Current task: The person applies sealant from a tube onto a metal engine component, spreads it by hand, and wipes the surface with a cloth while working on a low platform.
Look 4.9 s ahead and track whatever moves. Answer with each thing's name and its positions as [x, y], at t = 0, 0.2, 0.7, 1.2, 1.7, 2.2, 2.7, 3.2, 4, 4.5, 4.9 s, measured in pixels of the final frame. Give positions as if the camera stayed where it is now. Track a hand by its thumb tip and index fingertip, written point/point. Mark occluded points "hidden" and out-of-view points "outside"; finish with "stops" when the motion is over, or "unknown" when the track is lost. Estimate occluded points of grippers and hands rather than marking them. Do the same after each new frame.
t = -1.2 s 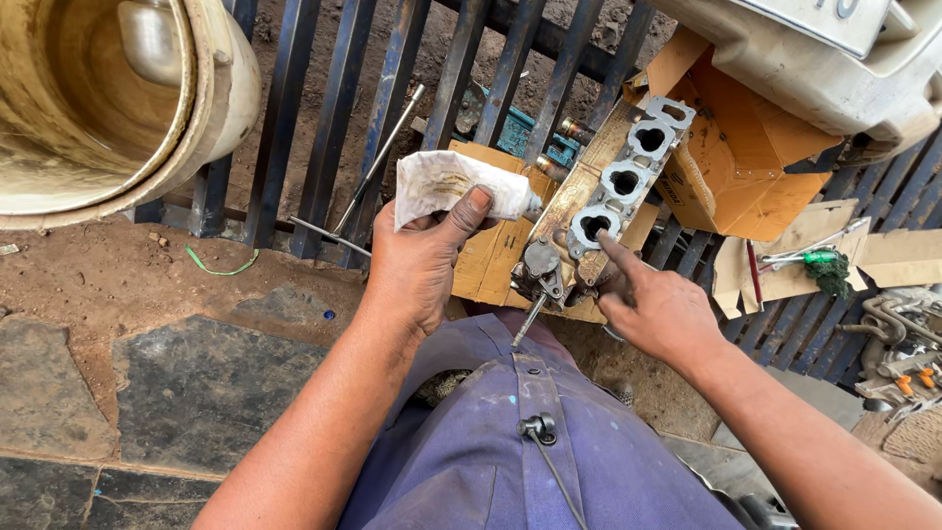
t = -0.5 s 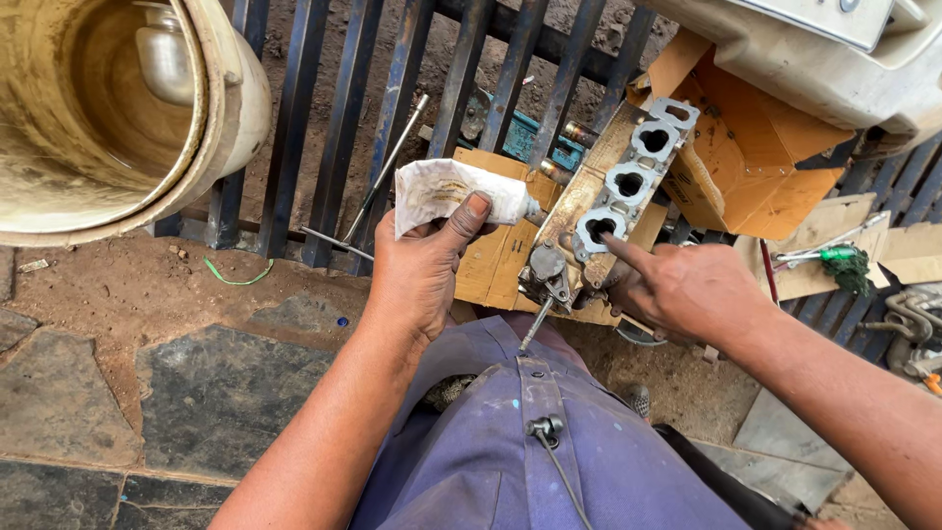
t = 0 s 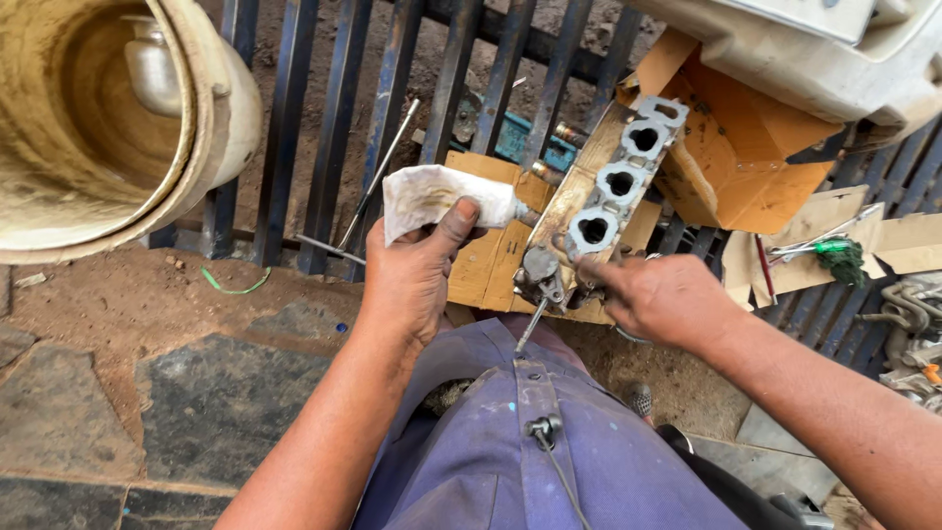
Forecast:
crumpled white sealant tube: [450, 199] [452, 200] [450, 202] [455, 197] [457, 199] [455, 194] [456, 186] [461, 184] [451, 189] [471, 182] [482, 181]
left hand: [468, 206]/[460, 189] [469, 208]/[460, 191] [466, 209]/[457, 191] [472, 207]/[462, 191] [473, 207]/[461, 191] [472, 199]/[460, 182] [474, 189]/[458, 175] [478, 186]/[463, 174] [470, 191]/[454, 179] [491, 184]/[478, 170] [503, 184]/[487, 167]
right hand: [615, 299]/[585, 256] [612, 300]/[579, 255] [612, 259]/[588, 210] [661, 250]/[642, 203] [661, 225]/[639, 166] [677, 202]/[661, 155] [698, 189]/[668, 142] [666, 178]/[629, 135] [679, 155]/[655, 106] [654, 196]/[614, 154] [625, 241]/[572, 201]

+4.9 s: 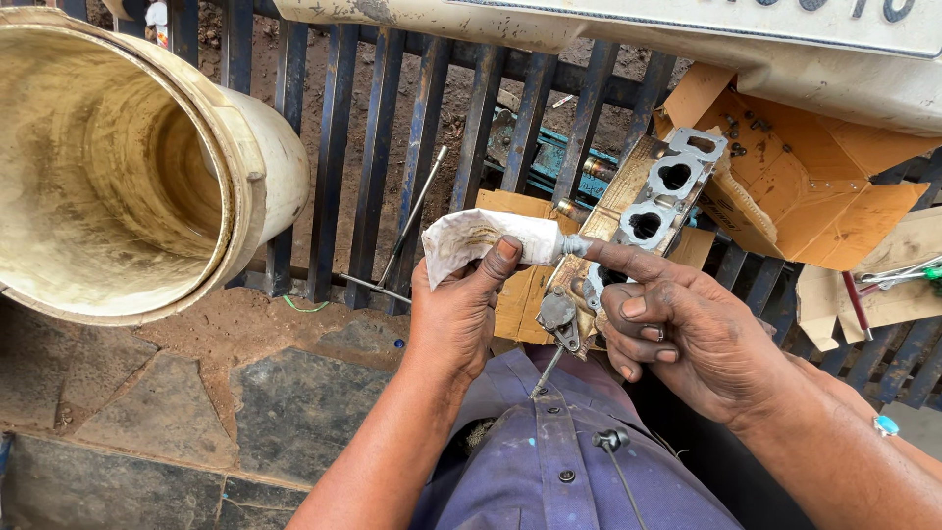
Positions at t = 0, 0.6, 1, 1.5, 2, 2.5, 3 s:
crumpled white sealant tube: [492, 240] [487, 250] [465, 251] [470, 244] [478, 241] [475, 240] [487, 229]
left hand: [509, 246]/[499, 224] [504, 258]/[490, 239] [483, 259]/[469, 242] [487, 252]/[472, 239] [497, 247]/[482, 233] [497, 242]/[487, 228] [508, 237]/[503, 221]
right hand: [633, 306]/[585, 256] [723, 181]/[706, 129] [722, 171]/[700, 130] [727, 177]/[698, 134] [756, 197]/[730, 150] [752, 203]/[751, 135] [610, 378]/[681, 395]

